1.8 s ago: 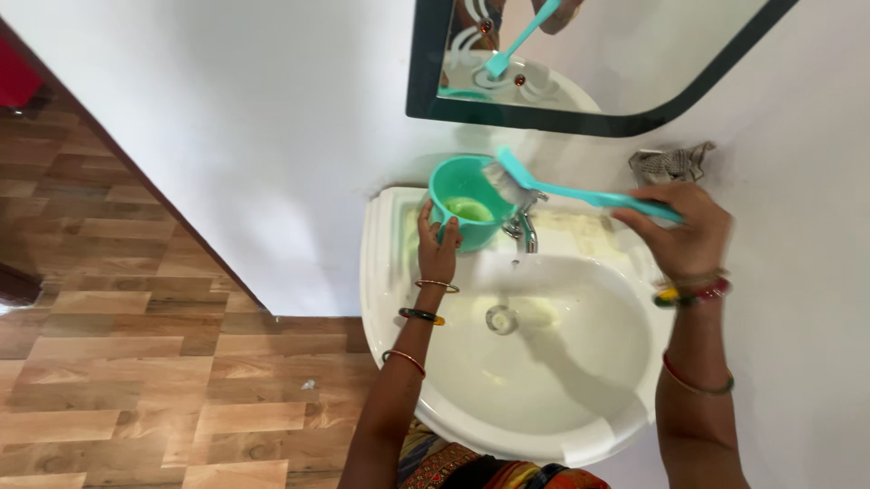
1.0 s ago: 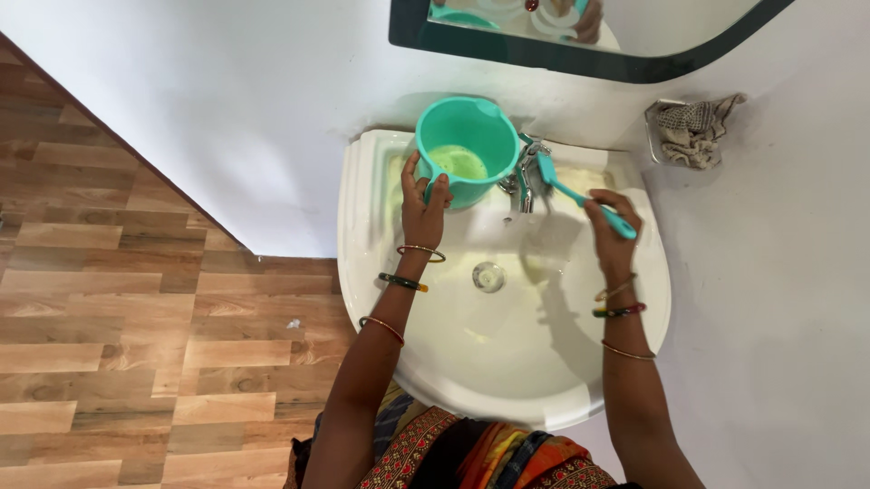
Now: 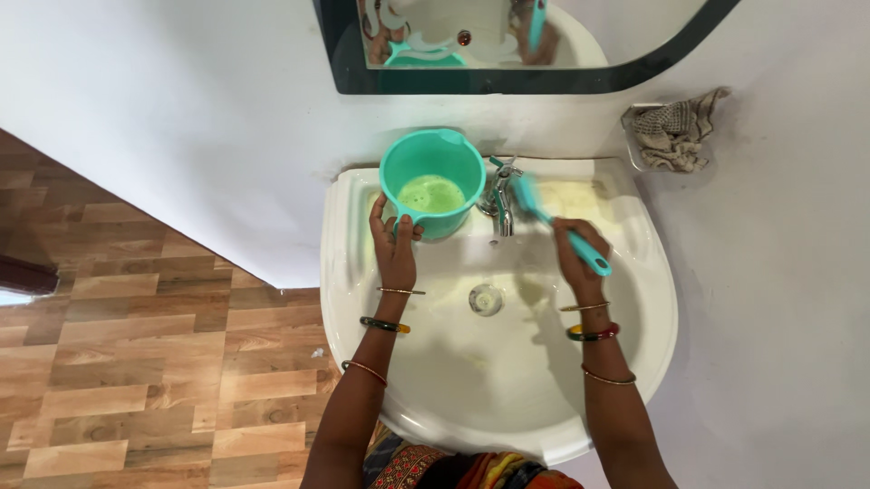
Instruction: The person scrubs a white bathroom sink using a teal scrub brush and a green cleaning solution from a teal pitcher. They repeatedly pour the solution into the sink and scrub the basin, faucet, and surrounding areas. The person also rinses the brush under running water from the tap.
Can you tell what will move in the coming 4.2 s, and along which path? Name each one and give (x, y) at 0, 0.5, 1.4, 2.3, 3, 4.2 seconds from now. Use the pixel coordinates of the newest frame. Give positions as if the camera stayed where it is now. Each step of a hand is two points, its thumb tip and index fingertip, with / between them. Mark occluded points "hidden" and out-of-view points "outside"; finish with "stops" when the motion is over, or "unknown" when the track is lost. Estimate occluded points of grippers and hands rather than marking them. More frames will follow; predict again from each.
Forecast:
teal scrub brush: (557, 227) (547, 235) (544, 226) (566, 237) (632, 237) (648, 245)
left hand: (405, 217)/(386, 194) (387, 217)/(365, 195) (398, 218)/(370, 197) (382, 221)/(352, 205) (389, 279)/(338, 255) (388, 265)/(336, 230)
right hand: (556, 227)/(558, 224) (553, 234)/(556, 229) (548, 226)/(552, 224) (565, 233)/(568, 234) (622, 246)/(631, 235) (637, 241)/(642, 238)

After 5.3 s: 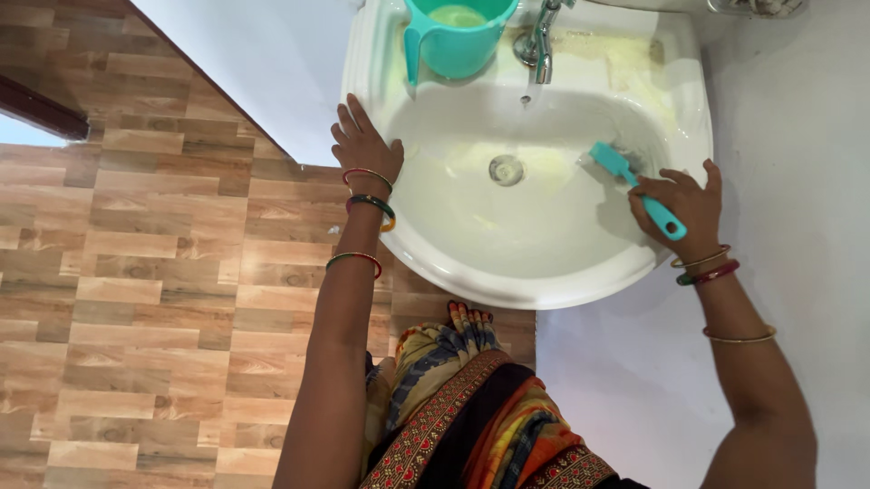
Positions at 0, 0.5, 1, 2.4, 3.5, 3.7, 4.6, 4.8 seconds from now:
teal scrub brush: (636, 187) (578, 221) (514, 241) (532, 234) (501, 222) (547, 207) (477, 211) (520, 196)
left hand: (398, 146)/(347, 98) (397, 144)/(346, 95) (399, 143)/(347, 95) (407, 139)/(355, 93) (412, 130)/(359, 104) (414, 133)/(363, 106) (418, 138)/(368, 114) (417, 139)/(365, 116)
right hand: (627, 204)/(633, 203) (549, 239)/(570, 227) (504, 253)/(504, 244) (529, 247)/(526, 234) (502, 236)/(492, 216) (538, 221)/(539, 207) (480, 212)/(463, 190) (514, 198)/(502, 174)

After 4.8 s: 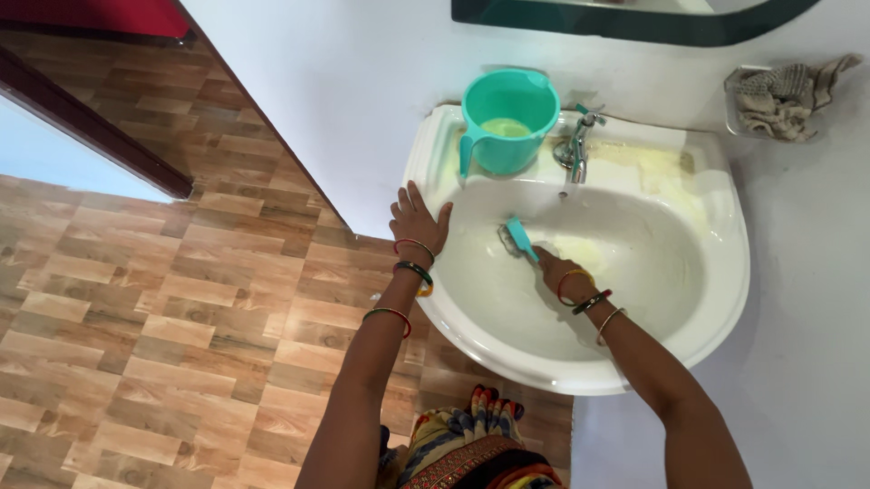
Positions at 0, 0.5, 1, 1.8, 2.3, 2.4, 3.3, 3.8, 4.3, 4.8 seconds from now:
teal scrub brush: (542, 266) (541, 268) (551, 264) (505, 276) (571, 287) (519, 288) (664, 294) (699, 288) (744, 287) (768, 276)
left hand: (450, 206)/(408, 183) (451, 206)/(409, 183) (449, 204)/(407, 181) (437, 198)/(410, 178) (432, 196)/(412, 173) (431, 196)/(413, 173) (436, 197)/(421, 173) (534, 210)/(532, 172) (587, 201)/(610, 187) (580, 186)/(590, 173)
right hand: (536, 267)/(526, 244) (534, 267)/(525, 246) (539, 261)/(531, 244) (492, 268)/(480, 242) (548, 292)/(518, 270) (501, 290)/(479, 265) (629, 298)/(596, 282) (634, 309)/(618, 299) (675, 300)/(662, 296) (705, 283)/(684, 271)

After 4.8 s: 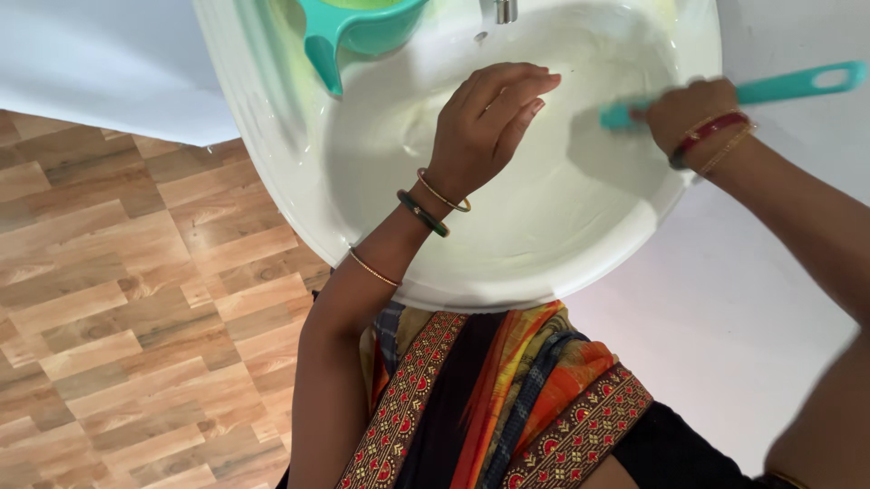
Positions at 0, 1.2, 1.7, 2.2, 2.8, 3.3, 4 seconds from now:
teal scrub brush: (726, 95) (590, 148) (567, 100) (549, 113) (540, 117) (587, 94) (594, 123)
left hand: (538, 100)/(551, 80) (519, 111)/(533, 97) (486, 106)/(500, 101) (485, 108)/(501, 104) (483, 103)/(498, 103) (487, 104)/(501, 105) (497, 110)/(509, 109)
right hand: (661, 125)/(632, 115) (543, 139)/(536, 120) (524, 87)/(523, 55) (513, 105)/(490, 87) (506, 117)/(483, 108) (546, 80)/(530, 66) (551, 106)/(546, 90)

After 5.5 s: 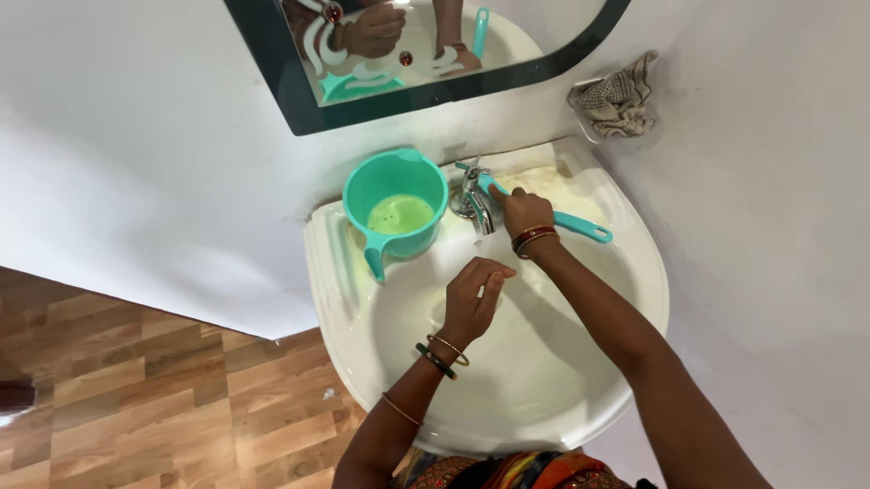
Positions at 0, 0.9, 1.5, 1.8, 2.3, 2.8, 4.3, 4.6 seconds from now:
teal plastic pitcher: (394, 204) (394, 204) (394, 204) (394, 204) (394, 204) (394, 204) (347, 248) (301, 249)
teal scrub brush: (541, 213) (565, 203) (572, 201) (612, 224) (536, 217) (545, 218) (523, 271) (422, 255)
left hand: (498, 273)/(508, 273) (504, 277)/(512, 278) (510, 281)/(518, 282) (508, 281)/(516, 280) (503, 267)/(512, 266) (440, 277)/(436, 262) (294, 281)/(314, 290) (243, 292)/(269, 305)
right hand: (512, 202)/(492, 186) (539, 199)/(532, 173) (542, 193)/(537, 170) (584, 222)/(568, 190) (506, 211)/(494, 187) (518, 214)/(493, 194) (491, 258)/(467, 244) (395, 252)/(385, 236)

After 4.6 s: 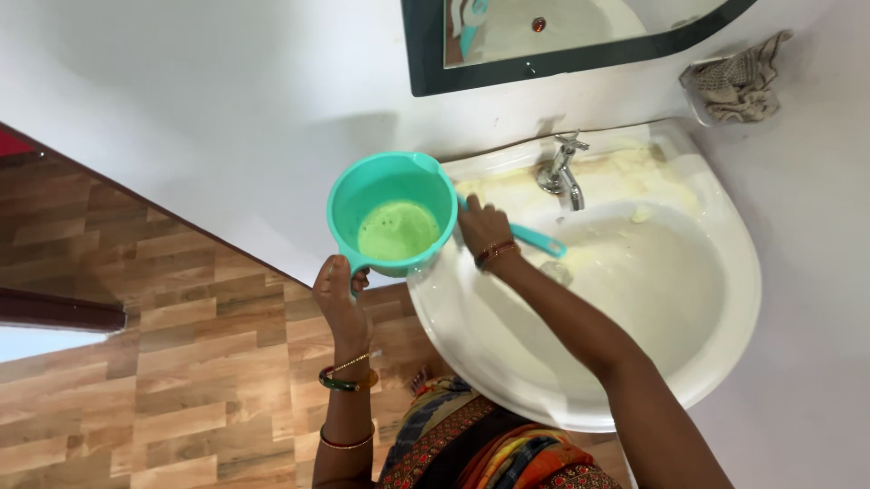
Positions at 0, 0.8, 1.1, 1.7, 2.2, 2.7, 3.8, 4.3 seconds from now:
teal plastic pitcher: (391, 213) (412, 188) (437, 180) (435, 164) (446, 180) (455, 173) stops
teal scrub brush: (495, 225) (569, 213) (551, 221) (533, 265) (547, 309) (597, 266) (624, 223) (555, 221)
left hand: (336, 254)/(359, 268) (356, 220)/(373, 235) (382, 211)/(397, 228) (392, 197)/(406, 212) (391, 206)/(406, 216) (402, 256)/(389, 238) (437, 262)/(417, 249) (441, 261)/(417, 247)
right hand: (468, 221)/(458, 204) (534, 200)/(535, 178) (521, 208)/(528, 189) (513, 251)/(489, 221) (512, 293)/(498, 273) (562, 252)/(558, 227) (590, 227)/(557, 220) (534, 220)/(502, 208)

